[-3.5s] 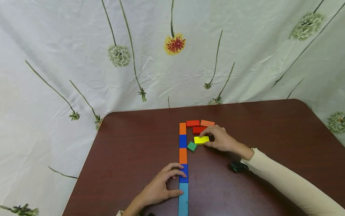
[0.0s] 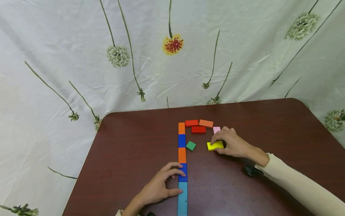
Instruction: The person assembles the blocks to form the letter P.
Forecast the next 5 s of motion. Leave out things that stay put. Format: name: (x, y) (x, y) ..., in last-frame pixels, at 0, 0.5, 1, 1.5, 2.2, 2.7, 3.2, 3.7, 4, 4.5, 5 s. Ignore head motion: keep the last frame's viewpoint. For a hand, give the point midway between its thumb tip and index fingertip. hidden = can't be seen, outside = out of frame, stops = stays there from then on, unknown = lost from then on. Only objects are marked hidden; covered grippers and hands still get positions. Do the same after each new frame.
right hand: (206, 147) (205, 147) (205, 147) (205, 148) (206, 148) (206, 147) (203, 142) (193, 142) (187, 144) (183, 148) (183, 147)

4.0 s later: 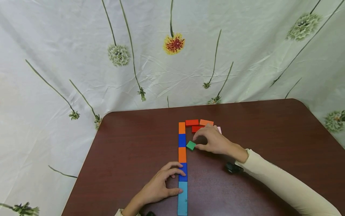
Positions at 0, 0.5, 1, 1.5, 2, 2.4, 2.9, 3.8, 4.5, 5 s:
right hand: (188, 144) (183, 147) (183, 147) (183, 148) (182, 148) (182, 148) (187, 141) (193, 129) (191, 131) (192, 134)

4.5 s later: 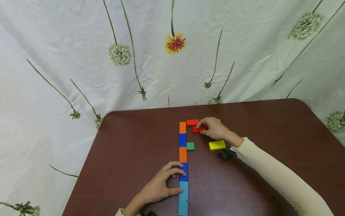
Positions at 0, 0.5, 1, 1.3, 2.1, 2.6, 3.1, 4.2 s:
red rectangular block: (200, 129) (200, 132) (200, 135) (200, 135) (202, 142) (203, 144) stops
right hand: (192, 131) (193, 134) (193, 136) (193, 137) (195, 144) (195, 146) stops

